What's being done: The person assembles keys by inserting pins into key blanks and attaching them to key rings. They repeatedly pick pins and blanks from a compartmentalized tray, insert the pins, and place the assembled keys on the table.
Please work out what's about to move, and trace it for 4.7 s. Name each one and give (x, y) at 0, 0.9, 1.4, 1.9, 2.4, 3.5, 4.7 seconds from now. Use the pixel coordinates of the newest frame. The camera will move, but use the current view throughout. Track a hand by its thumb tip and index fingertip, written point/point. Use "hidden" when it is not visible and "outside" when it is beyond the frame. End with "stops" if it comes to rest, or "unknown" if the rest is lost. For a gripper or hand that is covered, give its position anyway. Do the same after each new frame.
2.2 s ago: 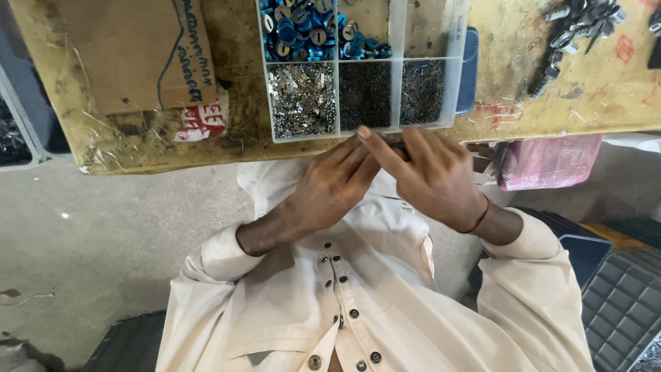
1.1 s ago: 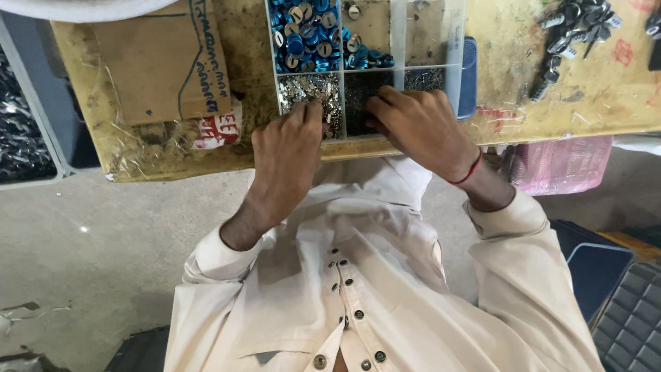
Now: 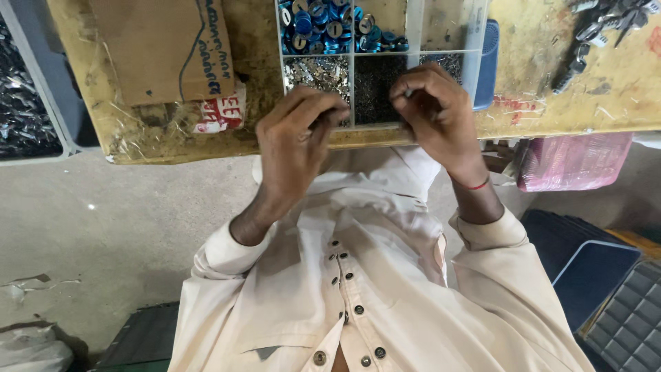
small silver shutter plate: hidden (392, 136) (376, 131) (382, 128) (391, 131) (381, 158) (377, 151)
left hand: (344, 113)/(345, 105) (383, 141)/(388, 120) (371, 135)/(373, 125) (378, 133)/(380, 126) (382, 135)/(383, 128) (381, 161)/(387, 155) (370, 151)/(372, 148)
right hand: (399, 101)/(397, 95) (400, 138)/(400, 130) (429, 100)/(435, 94) (454, 96)/(452, 95) (398, 139)/(406, 129) (389, 162)/(393, 156) (580, 83)/(565, 70)

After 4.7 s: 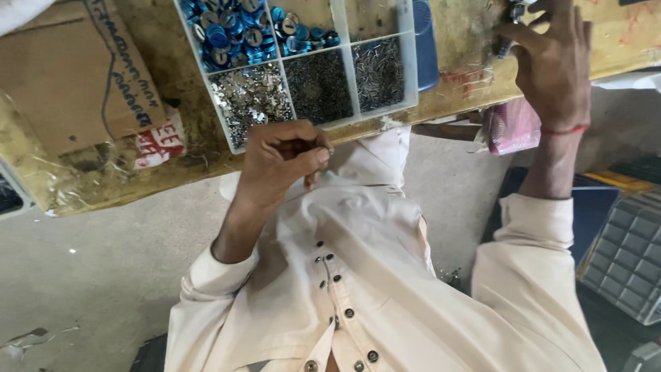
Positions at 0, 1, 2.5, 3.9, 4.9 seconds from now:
metal lock cylinder: hidden (367, 144) (353, 133) hidden (347, 142)
bunch of black-headed keys: (503, 45) (384, 138) (461, 37) stops
small silver shutter plate: (330, 152) (363, 149) hidden hidden hidden
left hand: (323, 154)/(325, 150) (351, 148)/(359, 139) (339, 147)/(343, 145) (326, 134)/(326, 128) (329, 154)/(341, 133)
right hand: (523, 44)/(505, 34) (381, 142)/(377, 124) (358, 141)/(354, 122) unknown

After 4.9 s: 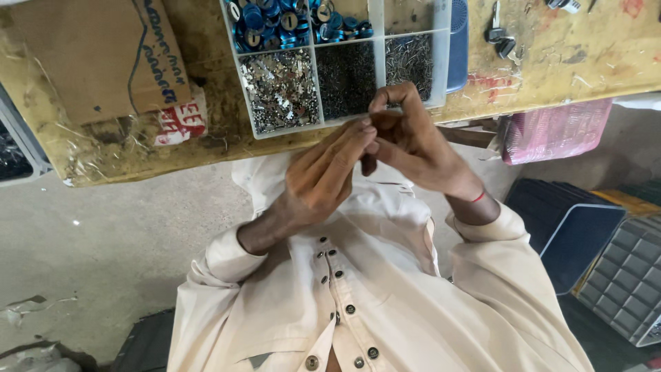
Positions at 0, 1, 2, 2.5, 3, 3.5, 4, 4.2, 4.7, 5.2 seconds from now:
metal lock cylinder: (370, 136) (356, 124) hidden hidden hidden hidden hidden hidden hidden hidden
left hand: (348, 148)/(364, 127) (352, 126)/(356, 103) (344, 140)/(356, 116) (354, 158)/(355, 141) (285, 110)/(276, 96) (283, 109)/(284, 105) (301, 111)/(307, 97) (338, 130)/(345, 123) (349, 116)/(354, 103) (352, 124)/(357, 107)
right hand: (383, 137)/(384, 114) outside (394, 129)/(379, 91) (377, 156)/(350, 115) (407, 51)/(407, 33) (361, 92)/(365, 80) (371, 86)/(379, 77) (374, 108)/(374, 100) (373, 119)/(367, 112) (373, 119)/(370, 115)

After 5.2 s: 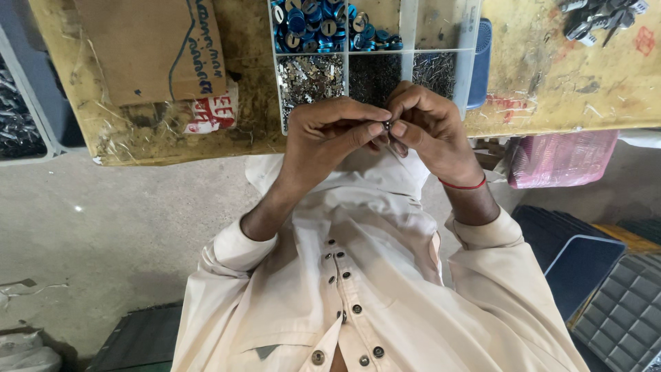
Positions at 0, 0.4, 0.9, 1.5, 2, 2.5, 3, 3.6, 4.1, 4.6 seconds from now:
small silver shutter plate: (386, 125) (381, 123) (381, 111) (385, 125) (380, 127) (378, 118) (382, 121) (390, 124) stops
left hand: (375, 129)/(382, 114) (369, 123)/(378, 111) (371, 112)/(377, 100) (374, 133)/(376, 124) (371, 131)/(375, 120) (372, 119)/(375, 111) (375, 125)/(379, 117) (381, 126)/(386, 120) (380, 133)/(383, 125) (382, 132)/(388, 127)
right hand: (395, 126)/(393, 123) (387, 123)/(391, 113) (388, 113)/(384, 110) (391, 133)/(399, 115) (392, 112)/(395, 91) (435, 89)/(441, 82) (433, 99)/(434, 95) (398, 126)/(404, 120) (393, 131)/(405, 127) (401, 126)/(406, 123)

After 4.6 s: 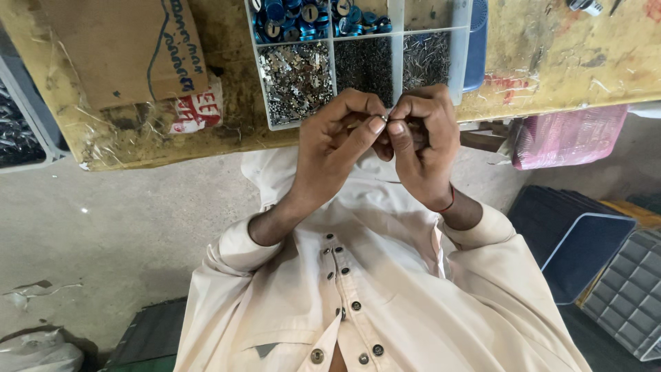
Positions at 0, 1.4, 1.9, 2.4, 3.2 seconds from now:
metal lock cylinder: hidden hidden (406, 109) (381, 120) (407, 100)
bunch of black-headed keys: hidden hidden (439, 98) (478, 62) (540, 7)
small silver shutter plate: (385, 118) (370, 112) (389, 118) (385, 117) (380, 115)
left hand: (375, 122)/(381, 116) (361, 113)/(364, 112) (384, 119)/(397, 111) (369, 126)/(377, 115) (370, 116)/(377, 114)

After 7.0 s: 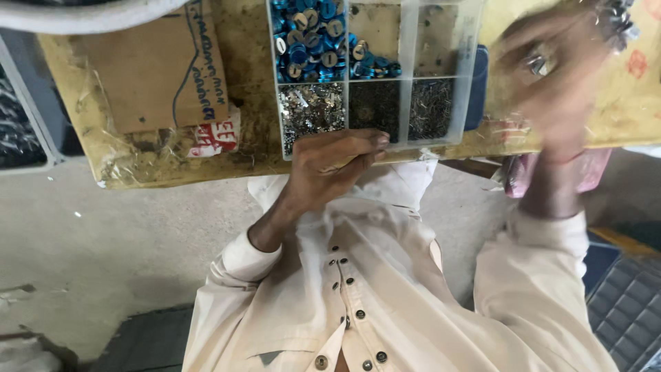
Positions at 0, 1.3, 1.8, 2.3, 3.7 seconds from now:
right hand: (466, 72)/(471, 65) (416, 30)/(412, 26) (386, 52)/(378, 41) (394, 40)/(404, 29) (412, 49)/(416, 36)

